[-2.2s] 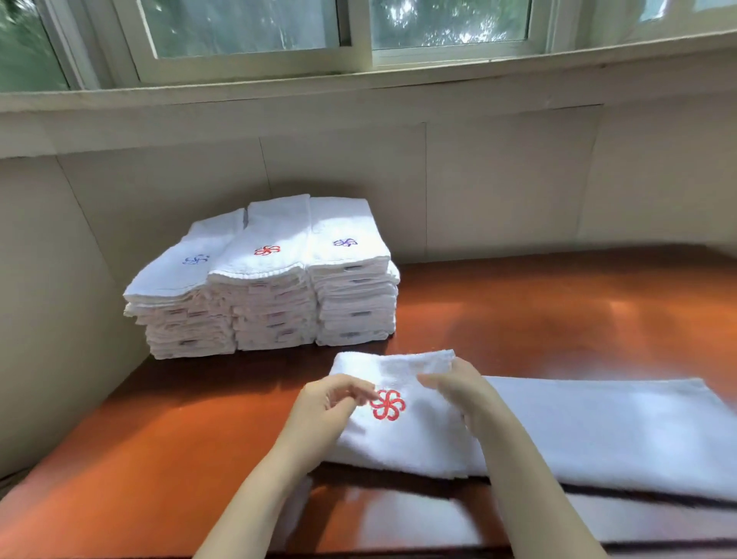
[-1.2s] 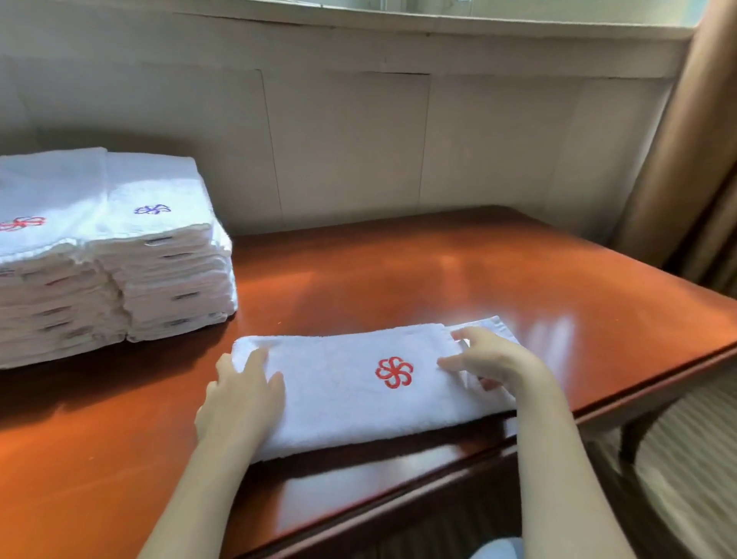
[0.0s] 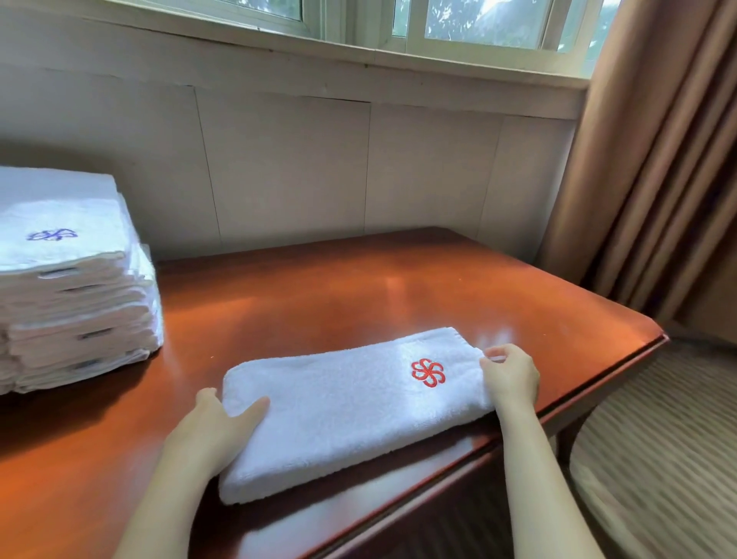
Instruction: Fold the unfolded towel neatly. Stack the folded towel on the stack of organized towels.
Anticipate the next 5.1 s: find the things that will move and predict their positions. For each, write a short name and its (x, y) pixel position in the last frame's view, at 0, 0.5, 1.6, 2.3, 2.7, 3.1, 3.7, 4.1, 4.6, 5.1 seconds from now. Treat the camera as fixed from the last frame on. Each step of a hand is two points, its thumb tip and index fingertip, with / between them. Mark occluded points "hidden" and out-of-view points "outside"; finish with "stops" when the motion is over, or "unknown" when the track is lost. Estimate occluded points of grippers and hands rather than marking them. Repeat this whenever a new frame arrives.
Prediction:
white towel with red flower emblem: (351, 406) (351, 403) (328, 398) (299, 418) (294, 458) (259, 454) outside outside outside outside
left hand: (262, 395)/(206, 390) (268, 401)/(236, 421) (285, 411)/(246, 366) (255, 386)/(211, 365) (257, 431)/(252, 372) (196, 441)/(218, 379) outside outside outside outside
right hand: (490, 363)/(485, 353) (484, 361)/(478, 350) (342, 375)/(357, 345) (331, 363)/(333, 342) (302, 379)/(290, 360) (299, 398)/(262, 345) outside outside outside outside

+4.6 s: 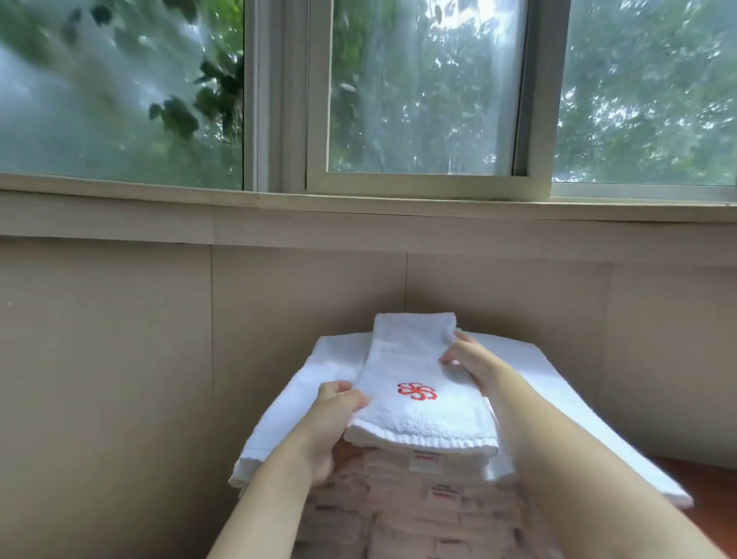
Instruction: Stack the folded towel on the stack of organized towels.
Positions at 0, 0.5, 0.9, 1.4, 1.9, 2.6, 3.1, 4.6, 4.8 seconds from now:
white towel with red flower emblem: (417, 378) (329, 381) (327, 381) (319, 382) stops
left hand: (370, 396)/(364, 386) (268, 387)/(272, 395) (277, 412)/(268, 387) (390, 419)/(393, 401) (382, 420)/(364, 461) (364, 422)/(345, 383) (352, 406)/(349, 376) outside (519, 461)/(529, 448)
right hand: (443, 358)/(448, 333) (371, 365)/(366, 339) (371, 354)/(352, 334) (357, 356)/(375, 366) (394, 348)/(383, 347) (346, 371)/(367, 362) (419, 415)/(408, 397) outside outside/(709, 516)

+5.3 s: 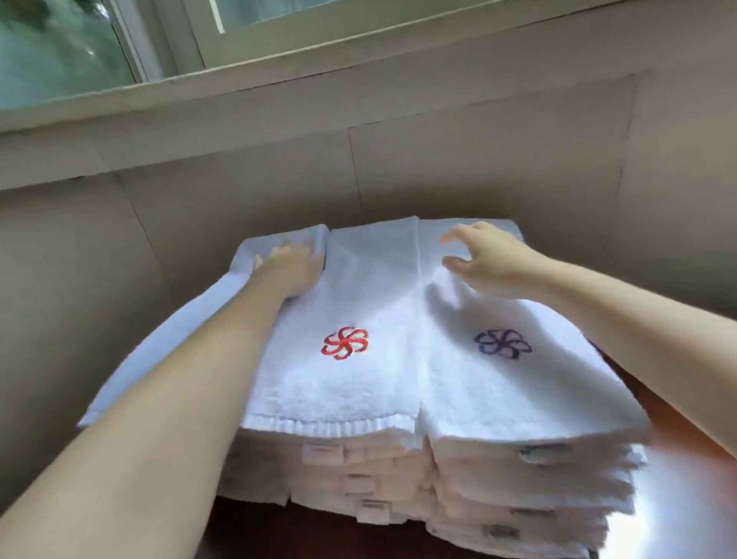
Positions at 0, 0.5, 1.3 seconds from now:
left hand: (316, 253)/(315, 242) (331, 272)/(327, 254) (317, 392)/(336, 342)
right hand: (444, 254)/(440, 234) (382, 269)/(383, 249) (402, 445)/(391, 376)

